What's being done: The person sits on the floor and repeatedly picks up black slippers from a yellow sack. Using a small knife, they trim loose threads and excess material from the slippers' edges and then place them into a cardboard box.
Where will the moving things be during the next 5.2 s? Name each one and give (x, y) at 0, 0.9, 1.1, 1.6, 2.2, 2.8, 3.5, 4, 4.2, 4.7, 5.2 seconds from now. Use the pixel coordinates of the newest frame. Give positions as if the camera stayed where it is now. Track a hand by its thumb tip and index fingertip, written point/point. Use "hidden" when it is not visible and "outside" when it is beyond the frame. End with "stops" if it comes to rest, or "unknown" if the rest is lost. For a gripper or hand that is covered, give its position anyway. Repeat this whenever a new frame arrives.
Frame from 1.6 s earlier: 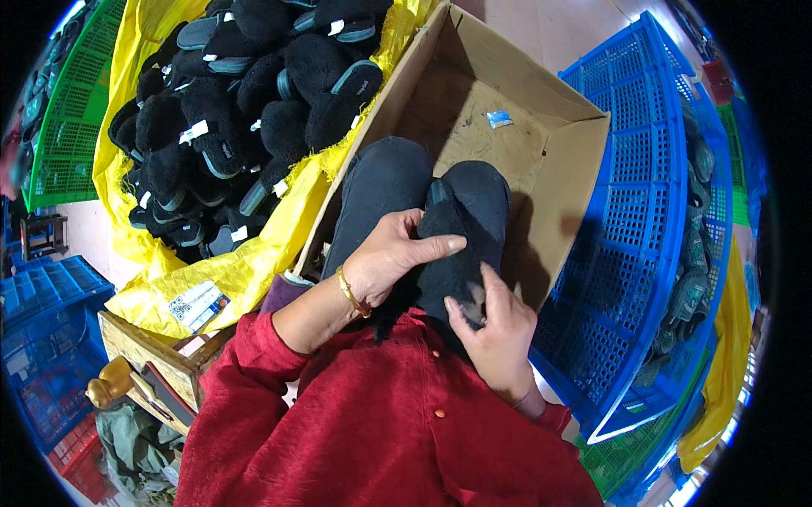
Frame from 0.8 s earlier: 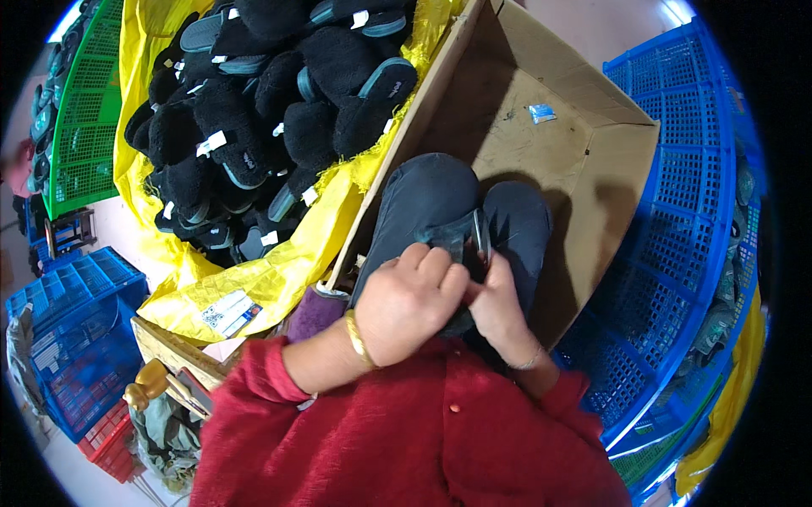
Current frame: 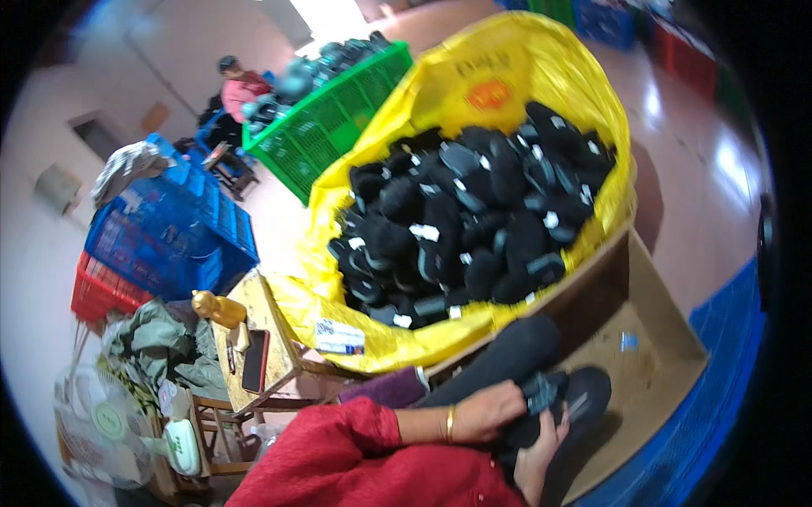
green plaid slipper with black fleece lining: (535, 408) (551, 398) (538, 419) (525, 409) (518, 402) (520, 390) (513, 382) (512, 416) (500, 428) (509, 436) (521, 424)
small metal thread snips: (575, 408) hidden hidden (558, 406) (550, 413) (537, 405) (531, 386) (546, 406) (531, 425) (538, 427) (547, 423)
left hand: (504, 427)/(519, 413) (518, 428)/(528, 410) (508, 424)/(520, 408) (495, 426)/(493, 411) (503, 417)/(505, 389) (503, 412)/(511, 391) (493, 411)/(501, 373) (475, 419)/(509, 395) (476, 428)/(512, 408) (489, 432)/(521, 412) (505, 411)/(529, 397)
right hand: (531, 414)/(549, 399) (550, 418)/(570, 401) (535, 436)/(544, 414) (512, 425)/(526, 407) (506, 425)/(528, 402) (516, 409)/(525, 395) (511, 388)/(514, 373) (507, 431)/(536, 387) (497, 449)/(529, 412) (511, 449)/(542, 422) (534, 419)/(553, 418)

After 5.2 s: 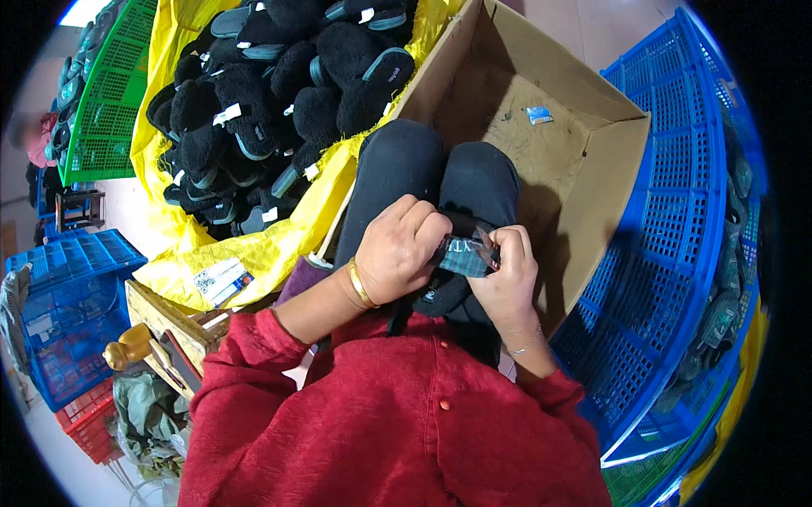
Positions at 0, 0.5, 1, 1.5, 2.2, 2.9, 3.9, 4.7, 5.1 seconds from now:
green plaid slipper with black fleece lining: (454, 264) (464, 236) (467, 271) (451, 276) (448, 274) (443, 279) (452, 276) (454, 272) (463, 266)
small metal thread snips: (487, 247) (483, 265) (515, 244) (520, 235) (515, 235) (521, 240) (524, 228) (543, 233) (582, 238)
left hand: (424, 257)/(442, 229) (454, 199)/(460, 172) (460, 255)/(468, 240) (408, 309)/(413, 291) (486, 286)/(508, 263) (471, 296)/(494, 273) (475, 289)/(507, 266) (394, 306)/(419, 284) (397, 270)/(392, 223)
right hand: (468, 248)/(491, 239) (464, 255)/(483, 258) (495, 244)/(508, 222) (514, 244)/(503, 247) (507, 239)/(499, 248) (505, 238)/(500, 260) (513, 233)/(507, 248) (518, 236)/(513, 246) (569, 237)/(549, 242)

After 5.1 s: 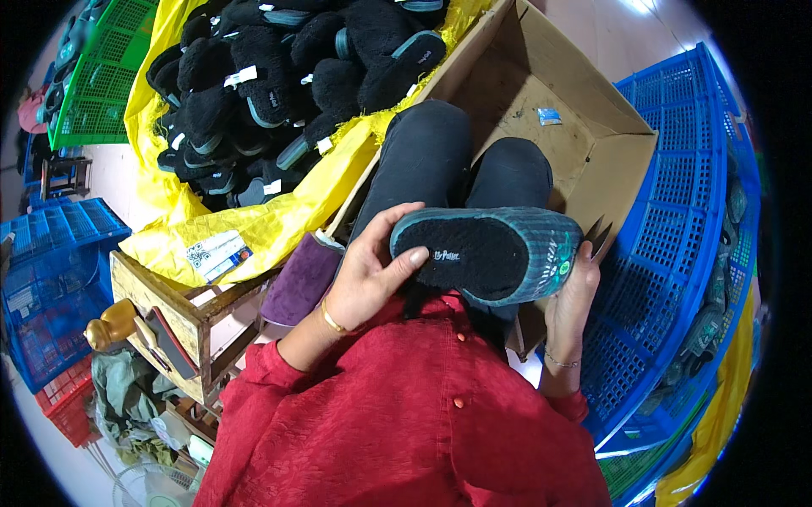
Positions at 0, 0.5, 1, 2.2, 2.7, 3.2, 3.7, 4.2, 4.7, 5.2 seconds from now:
green plaid slipper with black fleece lining: (263, 76) (263, 76) (265, 67) (452, 279) (492, 301) (482, 304) (494, 305) (488, 306) (484, 302) (493, 299)
small metal thread snips: (595, 240) (591, 235) hidden (532, 260) (531, 301) (531, 303) (529, 302) (528, 303) (529, 304) (544, 287)
left hand: (427, 254)/(421, 205) (408, 218)/(428, 199) (289, 108)/(269, 105) (407, 318)/(408, 307) (483, 316)/(499, 285) (486, 250)/(479, 253) (485, 273)/(495, 269) (482, 292)/(487, 282) (481, 274)/(478, 266) (481, 276)/(472, 264)
right hand: (584, 237)/(564, 240) (582, 247)/(571, 235) (673, 309)/(663, 307) (496, 286)/(499, 251) (492, 321)/(500, 287) (491, 320)/(500, 287) (492, 319)/(501, 288) (491, 320)/(502, 290) (492, 320)/(503, 287) (532, 299)/(539, 285)

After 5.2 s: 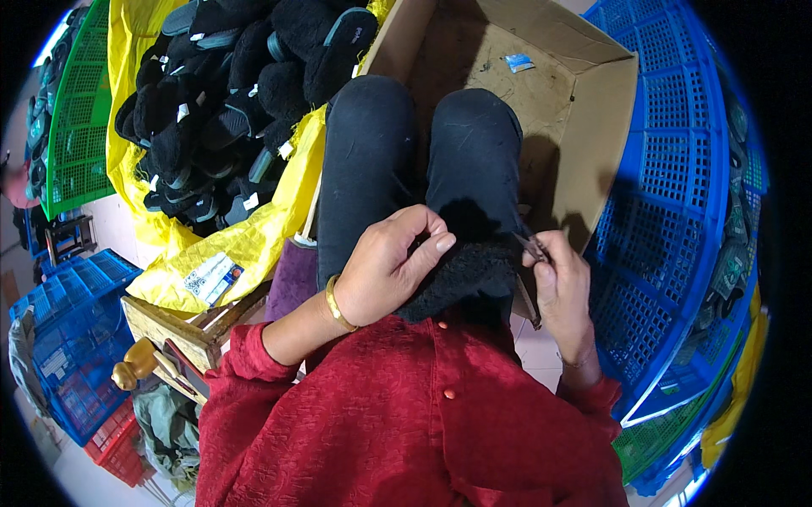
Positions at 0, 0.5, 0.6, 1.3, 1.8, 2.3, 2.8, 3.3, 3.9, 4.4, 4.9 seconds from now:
green plaid slipper with black fleece lining: (457, 279) (451, 286) (450, 286) (463, 278) (516, 149) (531, 104) (514, 127) (490, 193) (477, 184) (442, 194) (432, 191)
small metal thread snips: (533, 250) (496, 269) (494, 266) (520, 251) (615, 137) (599, 85) (607, 115) (555, 162) (511, 186) (468, 210) (464, 171)
left hand: (452, 251)/(440, 240) (453, 309)/(439, 269) (452, 308)/(439, 270) (440, 305)/(447, 254) (495, 169)/(480, 112) (467, 137)/(460, 78) (472, 175)/(487, 124) (489, 146)/(485, 139) (472, 158)/(476, 151) (445, 169)/(443, 164) (407, 198)/(403, 171)
right hand: (520, 265)/(529, 247) (489, 287)/(521, 274) (486, 284)/(520, 274) (497, 280)/(503, 232) (606, 158)/(603, 155) (594, 106)/(587, 115) (593, 139)/(580, 117) (505, 182)/(543, 154) (472, 204)/(501, 169) (455, 237)/(463, 189) (430, 203)/(439, 179)

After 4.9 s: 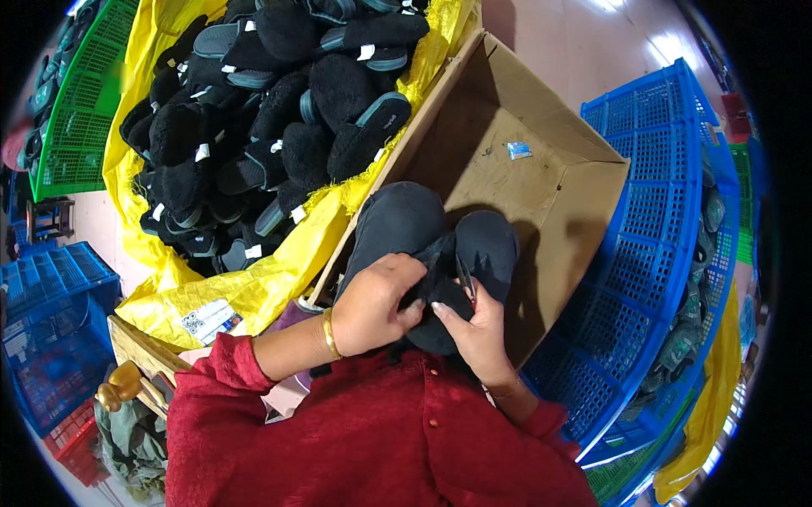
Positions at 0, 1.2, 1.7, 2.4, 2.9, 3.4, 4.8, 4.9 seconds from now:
green plaid slipper with black fleece lining: (439, 298) (455, 276) (449, 260) (439, 302) (434, 291) (418, 300) (410, 275) (400, 272)
small metal thread snips: (466, 281) (494, 241) (490, 238) (475, 246) (462, 254) (455, 272) hidden hidden
left hand: (419, 303)/(421, 283) (442, 315)/(440, 291) (442, 301)/(428, 284) (422, 326)/(413, 301) (414, 320)/(400, 301) (398, 329)/(382, 315) (414, 315)/(394, 301) (416, 308)/(394, 296)
right hand: (435, 304)/(443, 284) (468, 260)/(468, 248) (456, 255)/(463, 239) (451, 329)/(448, 291) (434, 310)/(437, 276) (417, 317)/(422, 291) (415, 293)/(419, 263) (412, 282)/(406, 255)

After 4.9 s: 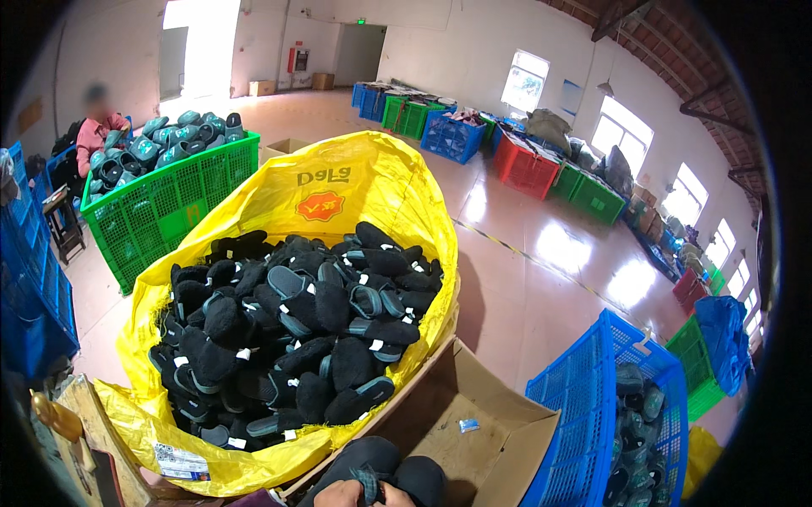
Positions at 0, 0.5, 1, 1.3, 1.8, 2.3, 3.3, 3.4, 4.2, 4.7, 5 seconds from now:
green plaid slipper with black fleece lining: (367, 488) (362, 477) (380, 505) outside outside outside outside outside outside outside outside
small metal thread snips: hidden hidden hidden hidden hidden hidden hidden hidden outside (418, 504) (415, 496)
left hand: (378, 506)/(363, 497) outside/(356, 492) outside/(362, 504) outside outside outside outside outside outside/(379, 505) outside/(386, 496) outside/(386, 489)
right hand: (371, 500)/(369, 483) (367, 492)/(369, 479) (401, 499)/(410, 487) outside outside outside outside outside outside/(417, 506) outside/(419, 496) (409, 506)/(423, 490)

